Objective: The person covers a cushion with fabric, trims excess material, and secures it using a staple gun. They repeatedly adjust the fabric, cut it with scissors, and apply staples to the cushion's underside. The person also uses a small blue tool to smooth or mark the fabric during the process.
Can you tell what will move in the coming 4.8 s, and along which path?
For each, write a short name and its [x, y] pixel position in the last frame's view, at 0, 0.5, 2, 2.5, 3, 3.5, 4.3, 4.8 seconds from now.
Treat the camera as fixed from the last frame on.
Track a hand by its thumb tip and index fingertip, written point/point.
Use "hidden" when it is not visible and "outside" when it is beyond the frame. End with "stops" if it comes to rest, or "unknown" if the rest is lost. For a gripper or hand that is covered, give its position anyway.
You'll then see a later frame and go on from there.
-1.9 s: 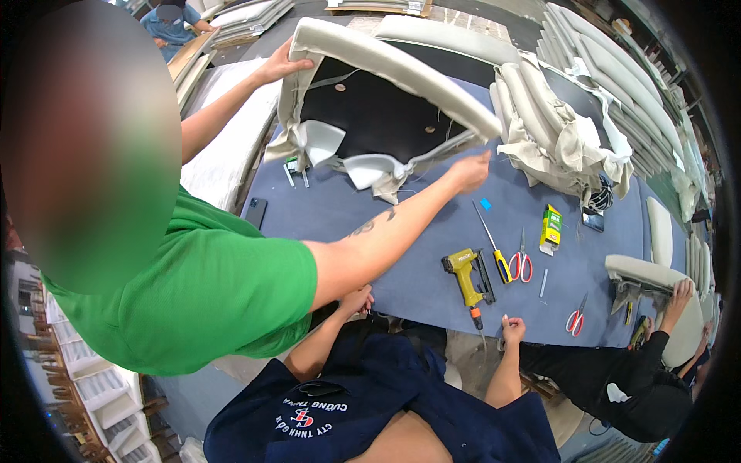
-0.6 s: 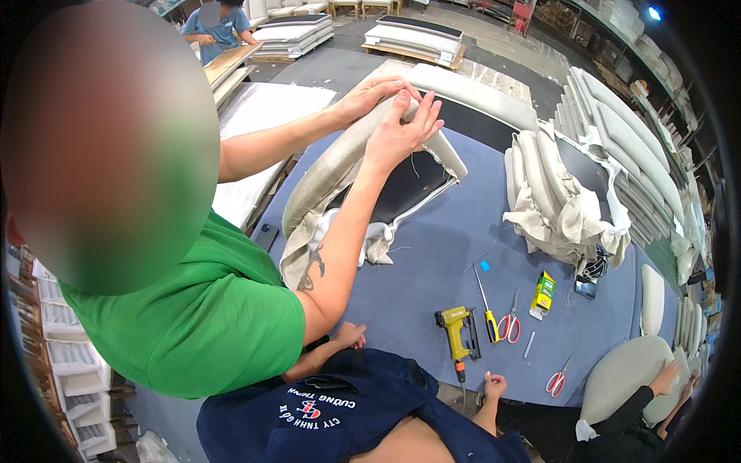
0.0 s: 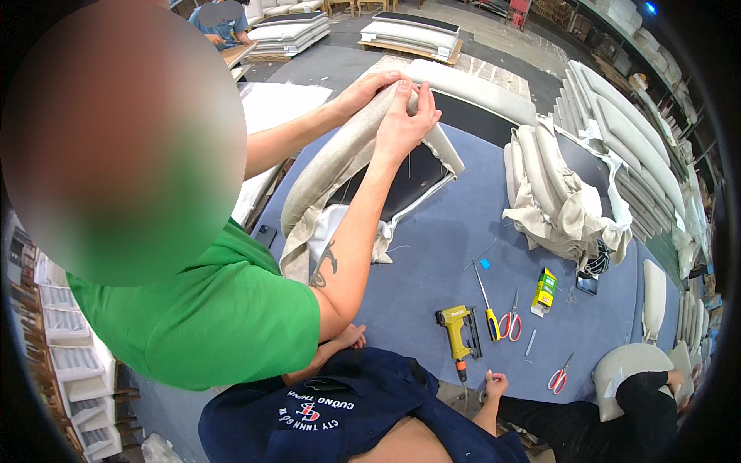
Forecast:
left hand: [370, 325]/[368, 342] [370, 324]/[368, 342] [457, 346]/[462, 342] [441, 290]/[442, 288] [369, 152]/[368, 155] [364, 140]/[353, 142] [410, 251]/[398, 249] [381, 319]/[375, 330]

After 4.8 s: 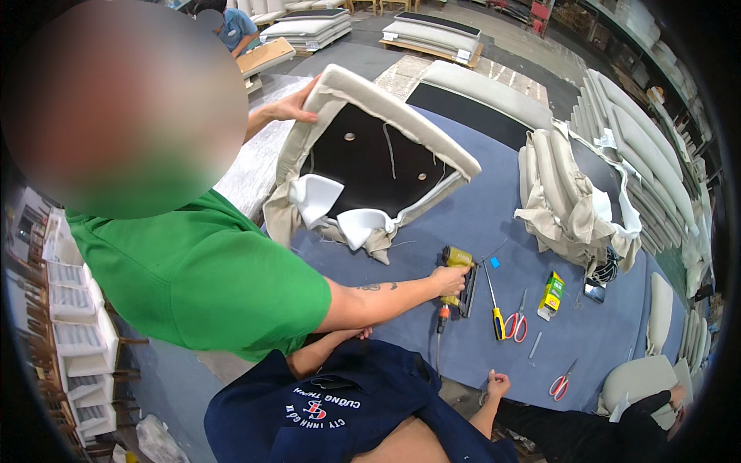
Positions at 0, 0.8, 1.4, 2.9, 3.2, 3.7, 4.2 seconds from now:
left hand: [387, 310]/[381, 321] [376, 313]/[372, 331] [376, 313]/[373, 330] [454, 276]/[446, 266] [440, 185]/[427, 179] [401, 125]/[392, 125] [402, 115]/[398, 114]

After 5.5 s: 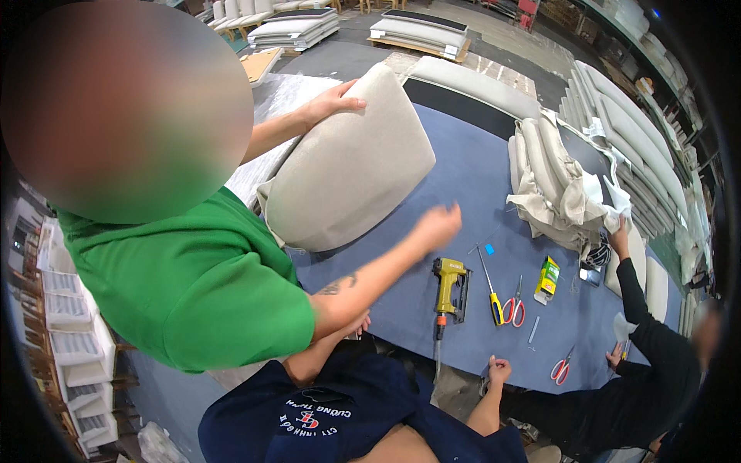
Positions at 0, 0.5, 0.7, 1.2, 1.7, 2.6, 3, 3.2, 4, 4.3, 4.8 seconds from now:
yellow pneumatic staple gun: [449, 284] [451, 270] [459, 270] [474, 309] [483, 313] stops
left hand: [390, 295]/[386, 304] [369, 303]/[370, 318] [373, 303]/[375, 318] stops
right hand: [493, 342]/[498, 350] [451, 285]/[465, 271] [449, 280]/[463, 267] [467, 321]/[480, 308] [475, 325]/[488, 315] stops

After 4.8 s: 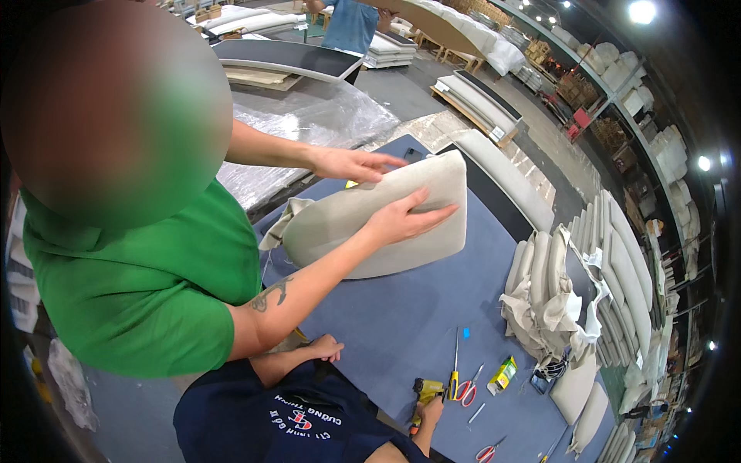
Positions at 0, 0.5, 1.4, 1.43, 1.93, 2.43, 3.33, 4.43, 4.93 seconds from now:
left hand: [349, 345]/[341, 359] [347, 344]/[338, 359] [322, 350]/[330, 364] [318, 352]/[327, 365] [332, 359]/[334, 366] [335, 359]/[335, 367] [344, 369]/[340, 376] [337, 363]/[333, 368] [380, 362]/[376, 366]
right hand: [416, 402]/[434, 400] [416, 402]/[433, 399] [407, 406]/[426, 401] [407, 406]/[426, 402] [407, 402]/[422, 399] [406, 400]/[422, 396] [414, 406]/[422, 403] [405, 429]/[416, 427] [549, 379]/[549, 379]

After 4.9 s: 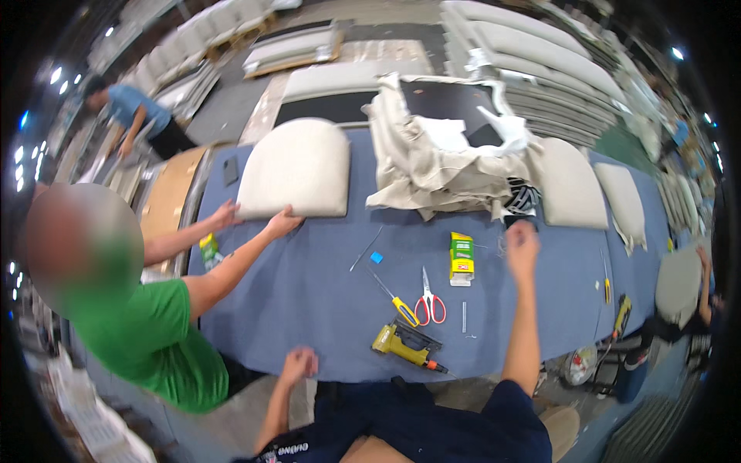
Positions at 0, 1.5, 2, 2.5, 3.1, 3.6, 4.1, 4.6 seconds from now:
beige seat cushion with loose fabric and black underside: [449, 116] [279, 303] [215, 325] [179, 334] [202, 334] [174, 350] [168, 355] [168, 350]
long yellow-handled screwdriver: [396, 301] [396, 301] [396, 301] [396, 301] [394, 290] [344, 287] [228, 333] [220, 332]
left hand: [315, 348]/[318, 352] [225, 343]/[221, 335] [174, 330]/[148, 295] [152, 321]/[149, 291] [142, 323]/[144, 303] [159, 322]/[149, 300] [159, 342]/[147, 308] [158, 334]/[146, 298]
right hand: [512, 228]/[513, 227] [368, 285]/[365, 261] [240, 314]/[227, 261] [167, 318]/[161, 315] [385, 298]/[400, 282] [344, 311]/[347, 307] [243, 356]/[249, 355] [234, 357]/[244, 362]

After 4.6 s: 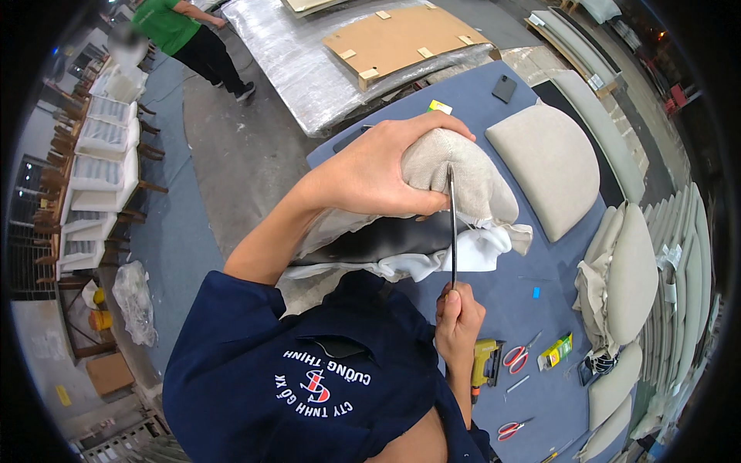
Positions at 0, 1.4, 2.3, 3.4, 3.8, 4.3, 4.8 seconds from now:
beige seat cushion with loose fabric and black underside: [405, 218] [416, 217] [416, 217] [417, 218] [422, 228] [422, 238] [416, 236]
long yellow-handled screwdriver: [454, 249] [426, 210] [439, 228] [445, 226] [438, 223] [444, 234] [553, 240]
left hand: [439, 200]/[466, 142] [469, 175]/[461, 138] [453, 160]/[467, 127] [443, 155]/[460, 126] [452, 169]/[469, 139] [446, 186]/[467, 149] [442, 177]/[462, 143]
right hand: [449, 290]/[440, 295] [415, 235]/[396, 249] [435, 240]/[417, 261] [438, 254]/[423, 275] [428, 239]/[410, 259] [450, 246]/[414, 289] [460, 232]/[501, 210]

